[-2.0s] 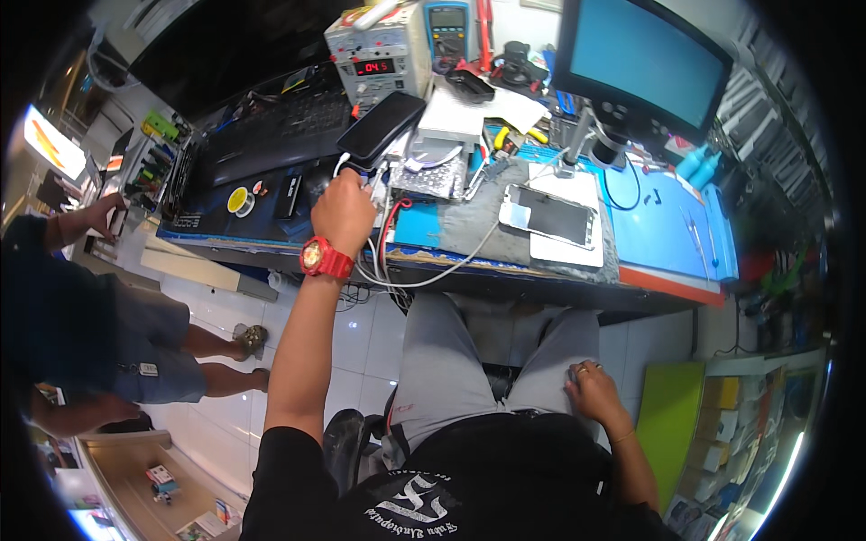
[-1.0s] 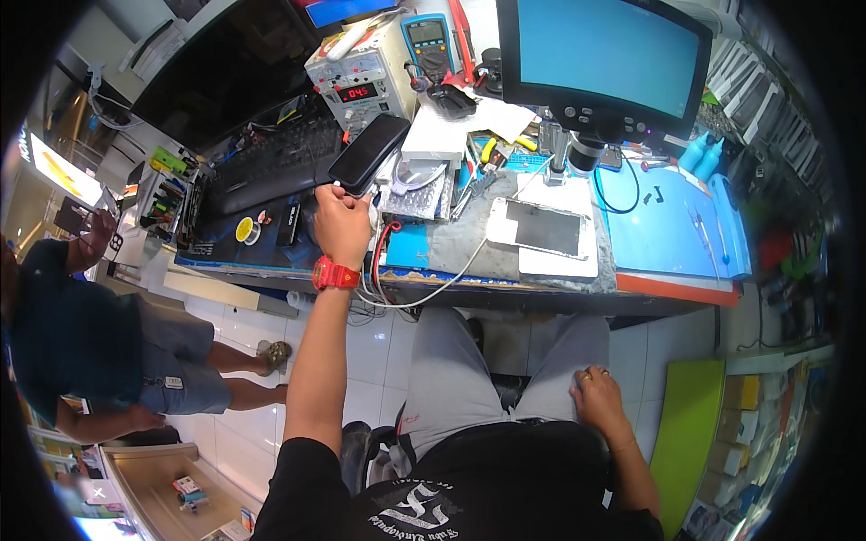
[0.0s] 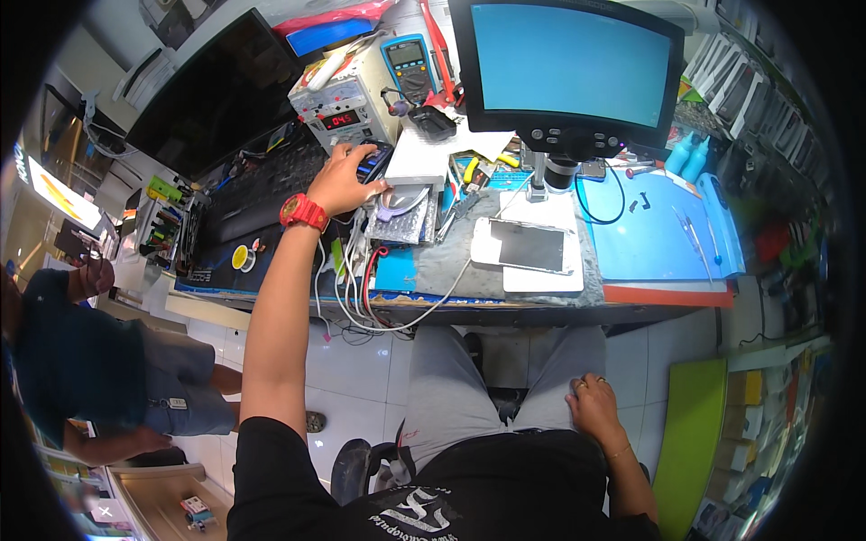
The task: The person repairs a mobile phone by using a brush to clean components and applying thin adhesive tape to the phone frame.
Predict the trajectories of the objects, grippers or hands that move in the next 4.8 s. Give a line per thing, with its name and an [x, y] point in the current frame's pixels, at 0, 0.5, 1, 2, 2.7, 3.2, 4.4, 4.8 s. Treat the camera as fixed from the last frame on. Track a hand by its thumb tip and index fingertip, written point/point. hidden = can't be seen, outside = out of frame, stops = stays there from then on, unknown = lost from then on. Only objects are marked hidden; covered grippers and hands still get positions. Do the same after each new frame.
phone screen assembly: [522, 245] [522, 245] [522, 245] [522, 245] [522, 245] [525, 244] [506, 268] [523, 353]
left hand: [378, 186]/[368, 146] [375, 185]/[370, 142] [377, 185]/[375, 146] [378, 176]/[357, 137] [490, 296]/[494, 251] [506, 268]/[515, 210] [503, 286]/[497, 251] [521, 384]/[514, 362]
right hand: [570, 398]/[576, 387] [570, 399]/[576, 387] [570, 399]/[576, 387] [571, 397]/[577, 387] [569, 391]/[574, 377] [568, 404]/[572, 389] [566, 393]/[567, 378] [533, 374]/[525, 359]

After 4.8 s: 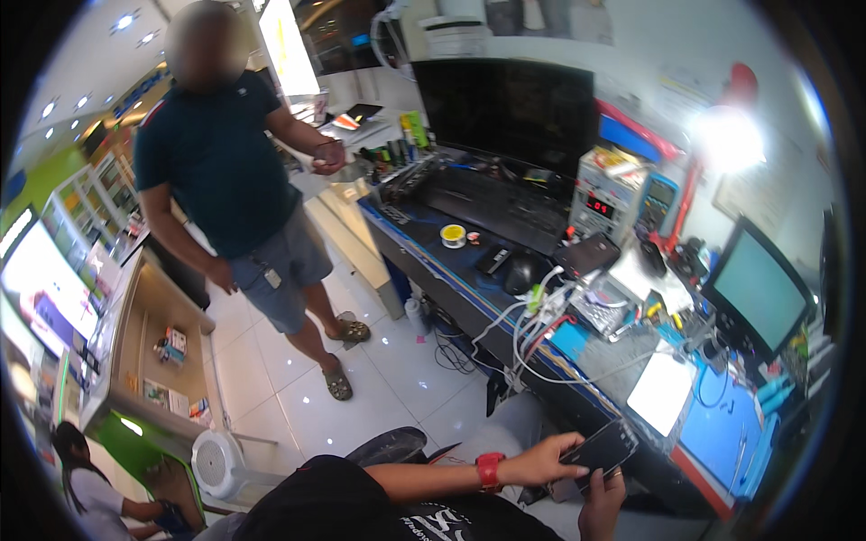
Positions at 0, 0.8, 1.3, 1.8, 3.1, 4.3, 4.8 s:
phone screen assembly: [598, 454] [556, 475] [550, 474] [543, 487] [540, 493] [511, 442] [519, 443]
left hand: [586, 473]/[590, 456] [566, 467]/[570, 465] [565, 465]/[572, 460] [562, 480]/[571, 471] [563, 477]/[570, 476] [521, 429]/[530, 426] [525, 432]/[534, 430]
right hand: [596, 472]/[596, 459] [562, 476]/[562, 467] [565, 477]/[568, 464] [574, 467]/[587, 454] [576, 478]/[587, 454] [750, 400]/[743, 395] [810, 329]/[801, 316]

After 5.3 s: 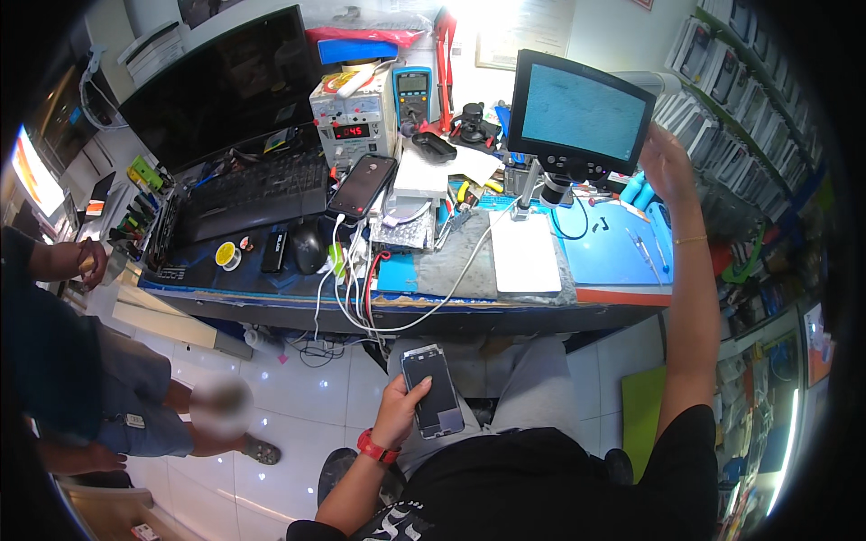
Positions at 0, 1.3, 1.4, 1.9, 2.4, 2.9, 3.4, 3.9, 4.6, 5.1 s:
right hand: [658, 123]/[632, 117] [646, 138]/[641, 141] [654, 123]/[651, 127] [651, 54]/[641, 58] [643, 69]/[642, 77] [651, 85]/[649, 88] [574, 172]/[572, 175] [553, 183]/[548, 179] [547, 190]/[542, 185] [491, 233]/[498, 230]

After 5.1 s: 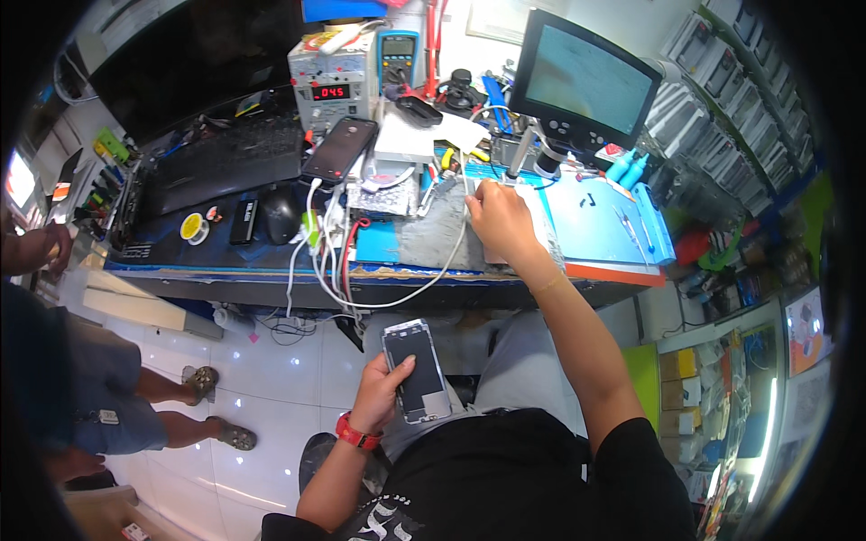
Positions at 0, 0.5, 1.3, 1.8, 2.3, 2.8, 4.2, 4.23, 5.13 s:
phone screen assembly: [415, 371] [419, 382] [335, 410] [283, 389] [256, 397] [279, 432] [358, 370] [358, 369] [366, 372]
digital microscope with screen and stand: [551, 156] [551, 156] [551, 156] [551, 156] [551, 156] [551, 156] [528, 147] [529, 148] [655, 228]
long white microscope power cable: [444, 269] [442, 289] [405, 350] [401, 368] [324, 326] [243, 298] [323, 261] stops
left hand: [412, 360]/[419, 350] [417, 370]/[426, 358] [315, 398]/[338, 378] [263, 371]/[278, 371] [242, 386]/[249, 381] [260, 418]/[272, 414] [350, 354]/[357, 355] [348, 353]/[355, 354] [356, 354]/[362, 353]
right hand: [475, 203]/[482, 200] [463, 199]/[462, 191] [412, 359]/[405, 358] [353, 410]/[344, 401] [302, 340]/[299, 334] [272, 288]/[268, 281] [504, 154]/[510, 154] [504, 152]/[509, 153] [588, 232]/[591, 239]

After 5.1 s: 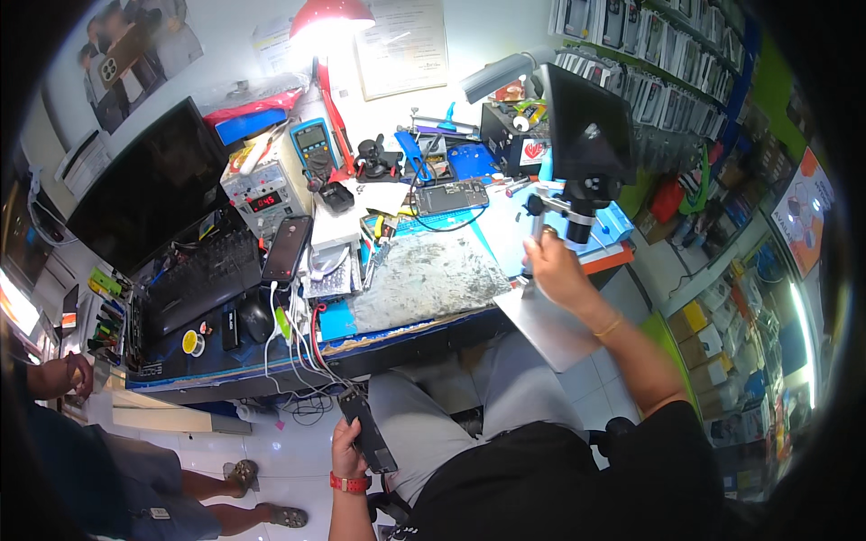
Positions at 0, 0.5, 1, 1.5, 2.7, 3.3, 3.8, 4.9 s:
digital microscope with screen and stand: [579, 216] [576, 202] [530, 140] [496, 97] [481, 92] [480, 93] [490, 100] [473, 104]
right hand: [523, 246]/[531, 250] [549, 247]/[559, 251] [511, 177]/[517, 185] [467, 123]/[477, 130] [469, 118]/[475, 115] [461, 111]/[471, 111] [466, 111]/[477, 112] [459, 123]/[464, 121]

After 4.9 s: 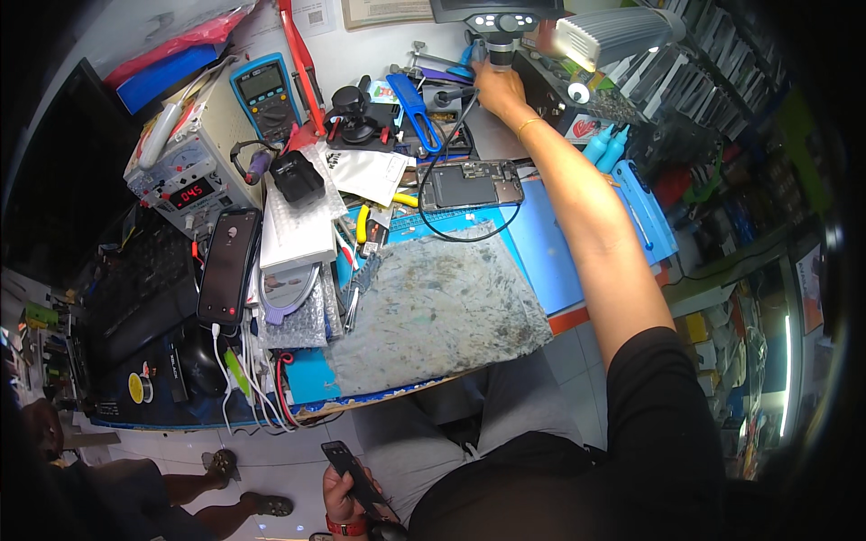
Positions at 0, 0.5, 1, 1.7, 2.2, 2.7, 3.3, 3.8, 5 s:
digital microscope with screen and stand: [499, 49] [518, 60] stops
opened phone body: [471, 184] [471, 184] [471, 184] [460, 181] [464, 170] [472, 287] [432, 316] [440, 313] [440, 313]
left hand: [343, 475]/[354, 468] [344, 473]/[353, 466] [345, 468]/[351, 465] [340, 471]/[347, 465] [335, 467]/[344, 460] [341, 464]/[347, 453] stops
right hand: [474, 70]/[481, 67] [483, 65]/[496, 70] [473, 208]/[450, 152] [473, 202]/[448, 149] [486, 189]/[464, 132] [494, 303]/[452, 243] [475, 333]/[460, 274] [367, 360]/[346, 341] [273, 301]/[248, 283]

